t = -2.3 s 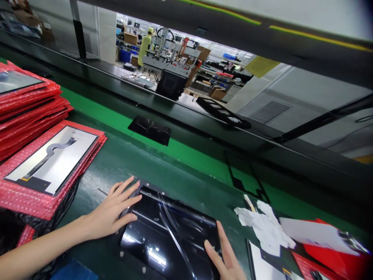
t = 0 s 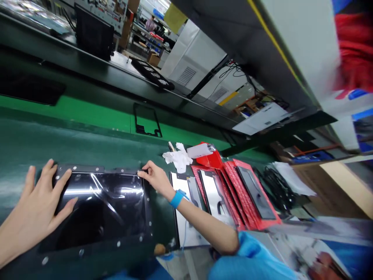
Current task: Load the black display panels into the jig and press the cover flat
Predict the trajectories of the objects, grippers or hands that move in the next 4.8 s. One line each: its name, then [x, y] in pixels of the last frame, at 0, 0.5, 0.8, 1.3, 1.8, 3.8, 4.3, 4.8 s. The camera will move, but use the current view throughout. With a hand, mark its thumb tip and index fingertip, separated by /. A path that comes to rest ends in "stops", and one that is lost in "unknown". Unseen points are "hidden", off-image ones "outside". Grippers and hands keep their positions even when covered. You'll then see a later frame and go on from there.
black display panel: [99, 208] [95, 205] [96, 213] [109, 199] [118, 197] [128, 118] stops
black display panel: [189, 212] [189, 212] [189, 212] [189, 212] [189, 212] [189, 214] [167, 213] [141, 212]
thin black plastic frame: [147, 121] [147, 121] [147, 121] [147, 121] [147, 121] [124, 117] [99, 154] [52, 225]
right hand: [139, 171]/[145, 170] [143, 235]/[149, 190] [141, 229]/[150, 191] [124, 182]/[116, 167] [120, 177]/[112, 165] [211, 257]/[204, 234] unknown

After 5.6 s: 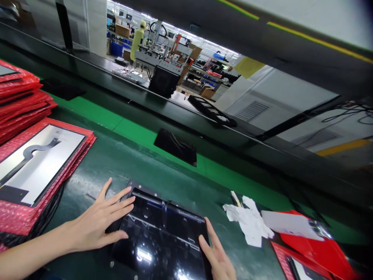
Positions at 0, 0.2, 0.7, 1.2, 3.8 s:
black display panel: [163, 237] [163, 237] [163, 245] [166, 246] [148, 235]
left hand: [123, 229]/[137, 206] [123, 229]/[138, 206] [122, 215]/[134, 196] [124, 235]/[138, 206] [121, 244]/[130, 211]
right hand: [202, 233]/[207, 218] [202, 231]/[206, 218] [198, 230]/[207, 220] [197, 235]/[206, 227] [204, 264]/[202, 241]

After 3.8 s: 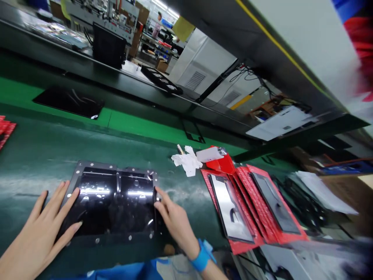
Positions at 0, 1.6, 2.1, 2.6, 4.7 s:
black display panel: [114, 202] [130, 131] [126, 116] [108, 112] [108, 112]
black display panel: [231, 208] [231, 208] [231, 207] [233, 213] [130, 205]
thin black plastic frame: [193, 130] [193, 130] [193, 130] [192, 122] hidden
left hand: [79, 221]/[82, 190] [121, 122]/[116, 117] [143, 109]/[140, 100] [173, 131]/[172, 126] [68, 210]/[83, 190]
right hand: [156, 202]/[156, 187] [210, 182]/[213, 167] [221, 234]/[243, 224] [216, 236]/[237, 226] [161, 190]/[167, 174]

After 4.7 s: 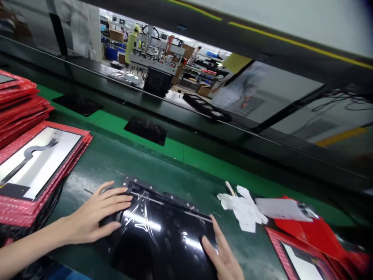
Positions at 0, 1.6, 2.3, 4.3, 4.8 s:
black display panel: [166, 237] [152, 220] [156, 229] [154, 224] [149, 222]
left hand: [115, 217]/[129, 203] [120, 216]/[132, 193] [119, 218]/[132, 197] [125, 208]/[136, 188] [114, 224]/[128, 200]

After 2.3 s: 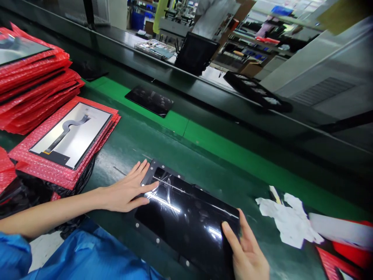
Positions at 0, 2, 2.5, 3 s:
black display panel: [189, 222] [190, 217] [187, 212] [192, 222]
left hand: [146, 200]/[161, 183] [151, 192]/[166, 175] [139, 203]/[155, 185] unknown
right hand: [222, 219]/[240, 211] [223, 237]/[232, 220] [211, 265]/[234, 231] [231, 228]/[227, 211]

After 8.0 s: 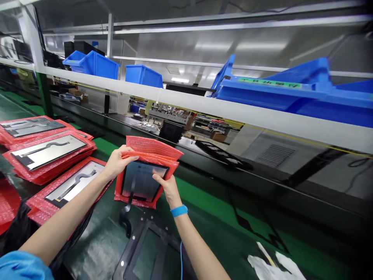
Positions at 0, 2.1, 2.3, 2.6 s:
bunch of red bubble-wrap sleeves: [148, 167] hidden hidden [28, 264]
right hand: [151, 174]/[154, 169] [147, 176]/[150, 172] [146, 178]/[149, 175] [144, 185]/[147, 182]

